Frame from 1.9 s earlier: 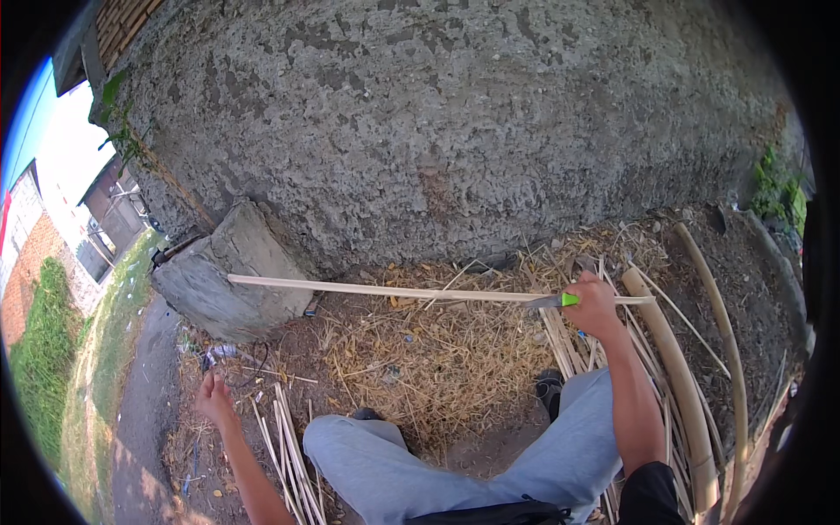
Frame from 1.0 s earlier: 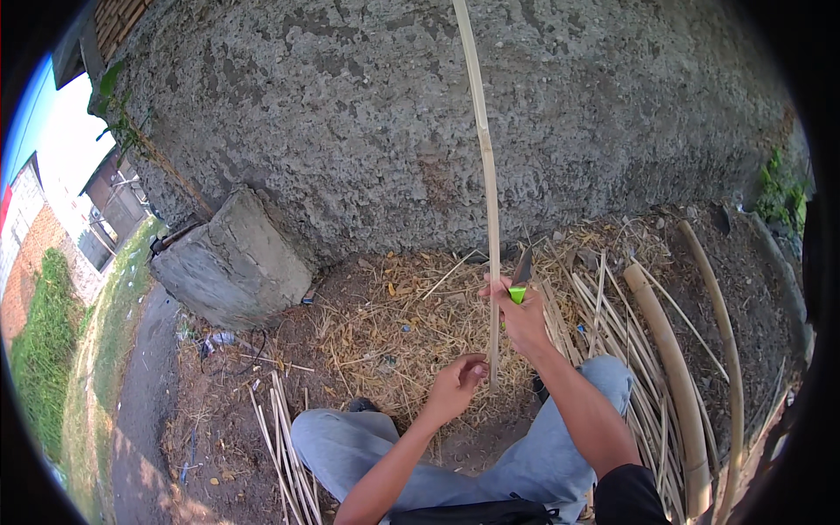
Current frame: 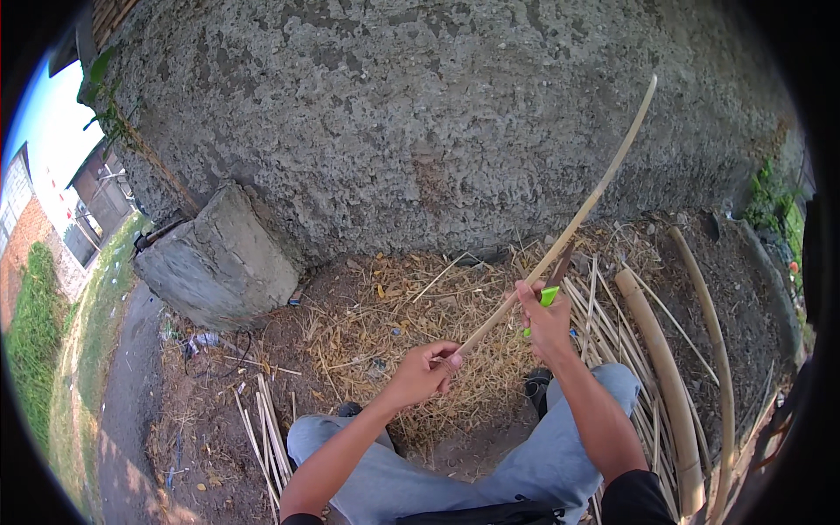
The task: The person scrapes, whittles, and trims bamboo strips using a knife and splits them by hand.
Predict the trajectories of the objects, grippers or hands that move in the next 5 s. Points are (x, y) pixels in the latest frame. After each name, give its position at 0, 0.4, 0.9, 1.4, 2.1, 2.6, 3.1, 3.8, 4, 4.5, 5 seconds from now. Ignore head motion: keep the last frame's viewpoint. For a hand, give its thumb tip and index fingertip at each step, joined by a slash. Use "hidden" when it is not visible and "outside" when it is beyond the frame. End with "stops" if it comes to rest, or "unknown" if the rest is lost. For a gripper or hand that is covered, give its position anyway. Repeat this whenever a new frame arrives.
long flat bamboo strip: (577, 220) (596, 235) (563, 231) (540, 234) (550, 228) (553, 224) (559, 230) (552, 235) (544, 250) (543, 228) (513, 199)
green-handled knife: (551, 289) (550, 308) (531, 313) (528, 312) (526, 313) (521, 313) (527, 306) (517, 311) (517, 309) (514, 310) (494, 317)
left hand: (458, 357)/(463, 351) (456, 354)/(455, 348) (448, 366)/(450, 367) (456, 374)/(458, 376) (451, 368)/(454, 374) (444, 366)/(449, 371) (443, 355)/(450, 360) (440, 356)/(442, 356) (435, 362)/(439, 355) (446, 354)/(449, 359) (413, 348)/(392, 328)
right hand: (521, 285)/(517, 291) (515, 304)/(519, 310) (503, 314)/(504, 323) (499, 310)/(501, 320) (500, 309)/(502, 320) (499, 305)/(500, 311) (505, 299)/(502, 306) (502, 297)/(489, 312) (503, 295)/(490, 311) (503, 293)/(491, 308) (482, 319)/(477, 315)

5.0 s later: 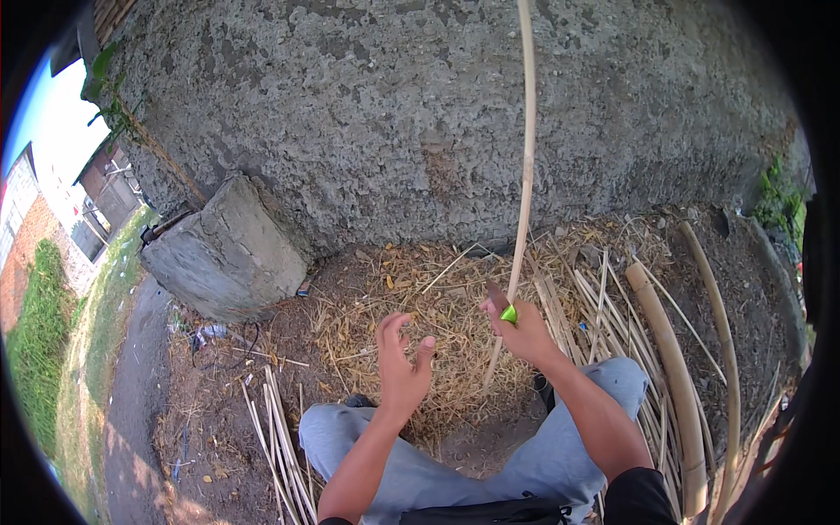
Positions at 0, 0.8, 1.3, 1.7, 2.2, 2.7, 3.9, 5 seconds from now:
long flat bamboo strip: (528, 190) (421, 388) (443, 338) (441, 335) (444, 334) (436, 334) (441, 353) (425, 389)
green-handled knife: (507, 310) (524, 335) (451, 383) (438, 405) (455, 362) (432, 414) (451, 369) (473, 338)
left hand: (425, 340)/(404, 320) (372, 429)/(363, 412) (407, 435)/(420, 435) (409, 426)/(427, 427) (413, 435)/(426, 436) (403, 439)/(418, 442) (392, 474)/(405, 477) (367, 523)/outside
right hand: (495, 312)/(490, 308) (518, 335)/(504, 313) (459, 390)/(460, 377) (444, 418)/(446, 395) (452, 383)/(458, 366) (438, 411)/(448, 393) (453, 378)/(465, 366) (479, 336)/(490, 333)

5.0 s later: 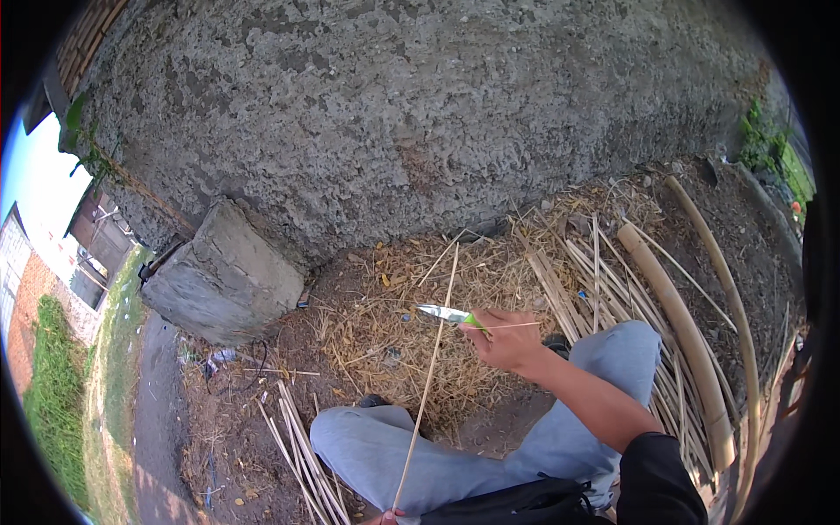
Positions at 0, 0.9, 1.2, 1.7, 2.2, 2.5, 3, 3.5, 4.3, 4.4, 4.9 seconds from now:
long flat bamboo strip: (429, 377) (424, 377) (419, 366) (432, 358) (423, 344) (423, 345) (412, 345) (417, 350) (440, 354) (438, 364) (439, 368)
green-handled knife: (466, 319) (498, 288) (495, 290) (483, 308) (441, 407) (449, 378) (435, 422) (443, 369) (457, 325) (452, 351) (465, 313)
left hand: (392, 517)/outside (387, 504)/(399, 524) (395, 493)/(409, 510) (405, 487)/(417, 489) (409, 468)/(422, 469) (407, 464)/(420, 479) (406, 456)/(417, 476) (410, 454)/(420, 474) (411, 477)/(411, 496) (409, 479)/(410, 498) (401, 496)/(402, 516)
right hand: (471, 316)/(483, 311) (498, 287)/(496, 301) (495, 296)/(494, 309) (485, 316)/(484, 314) (451, 409)/(451, 386) (447, 407)/(452, 385) (442, 416)/(449, 398) (442, 388)/(450, 370) (457, 342)/(466, 331) (455, 351)/(464, 342) (462, 322)/(471, 312)

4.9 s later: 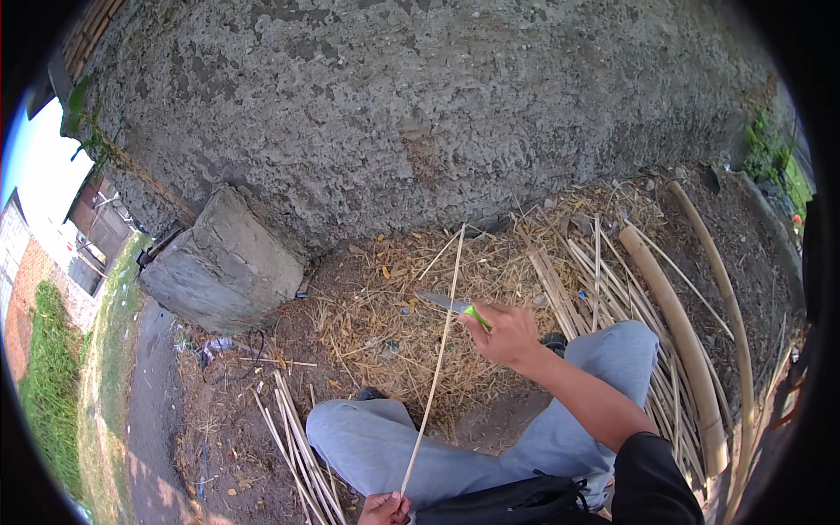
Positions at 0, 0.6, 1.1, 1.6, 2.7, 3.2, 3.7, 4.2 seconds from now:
long flat bamboo strip: (438, 364) (435, 407) (385, 352) (266, 413) (535, 223) (523, 244) (490, 302) (482, 312)
green-handled knife: (467, 308) (485, 286) (520, 260) (458, 349) (519, 267) (510, 273) (562, 257) (540, 277)
left hand: (397, 492)/(397, 512) (384, 522)/outside (331, 486)/(336, 489) (295, 412)/(292, 411) (460, 346)/(446, 328) (440, 353)/(430, 336) (368, 395)/(359, 381) (367, 419)/(342, 385)
right hand: (465, 317)/(474, 308) (490, 286)/(499, 293) (512, 263)/(505, 282) (452, 364)/(456, 336) (492, 273)/(486, 275) (479, 287)/(478, 285) (545, 250)/(529, 256) (517, 277)/(503, 290)

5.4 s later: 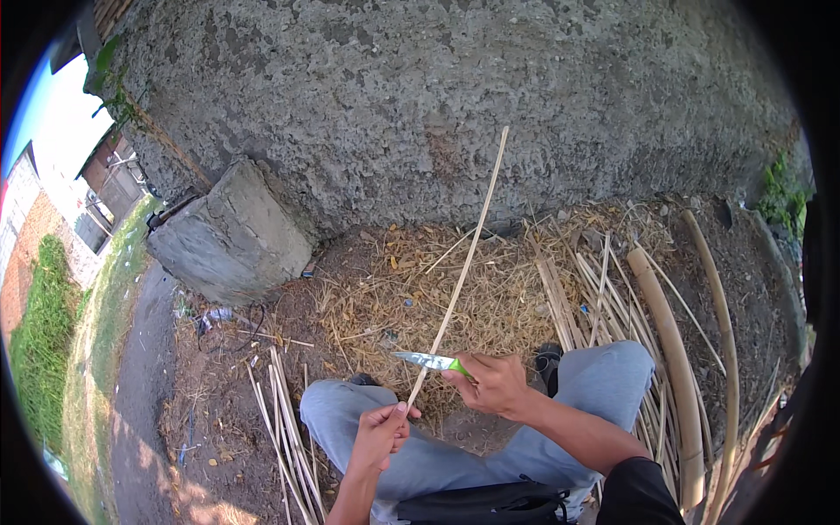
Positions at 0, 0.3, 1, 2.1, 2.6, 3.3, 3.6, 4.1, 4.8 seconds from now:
long flat bamboo strip: (449, 312) (443, 312) (438, 338) (431, 382) (346, 382) (417, 365) (427, 358) (431, 334) (430, 339)
green-handled knife: (450, 364) (448, 361) (468, 323) (502, 287) (509, 290) (517, 293) (498, 305) (434, 396) (447, 366)
left hand: (404, 406)/(417, 416) (403, 410)/(416, 422) (389, 439)/(401, 454) (351, 511)/outside (313, 508)/outside (360, 481)/(358, 475) (370, 472)/(364, 464) (381, 446)/(388, 449) (389, 454)/(403, 463)
right hand: (448, 374)/(458, 358) (448, 364)/(461, 352) (461, 339)/(473, 331) (495, 293)/(506, 297) (514, 301)/(525, 314) (513, 297)/(527, 306) (491, 317)/(499, 319) (434, 407)/(438, 388) (443, 379)/(454, 366)

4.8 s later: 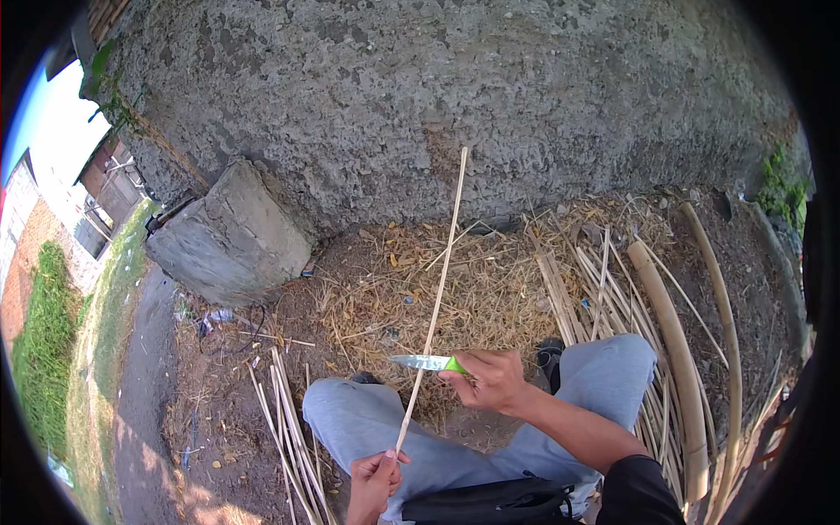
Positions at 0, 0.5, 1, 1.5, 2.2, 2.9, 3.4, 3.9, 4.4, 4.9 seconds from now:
long flat bamboo strip: (430, 336) (454, 357) (389, 368) (433, 357) (408, 354) (424, 346) (423, 347) (435, 345) (437, 356) (430, 377)
green-handled knife: (448, 364) (505, 284) (521, 289) (485, 313) (452, 358) (443, 368) (447, 343) (461, 320) (474, 303) (479, 284)
left hand: (391, 453)/(405, 461) (384, 488)/(391, 506) (354, 490)/(367, 501) (373, 479)/(384, 488) (381, 471)/(393, 477) (397, 451)/(413, 465) (397, 450)/(413, 461) (395, 457)/(406, 470) (385, 477)/(395, 491) (364, 508)/outside
right hand: (444, 377)/(455, 363) (498, 290)/(506, 299) (531, 277)/(512, 289) (481, 323)/(490, 324) (460, 372)/(460, 354) (441, 391)/(450, 372) (444, 363)/(452, 350) (455, 339)/(462, 328) (473, 310)/(480, 303) (484, 289)/(492, 284)

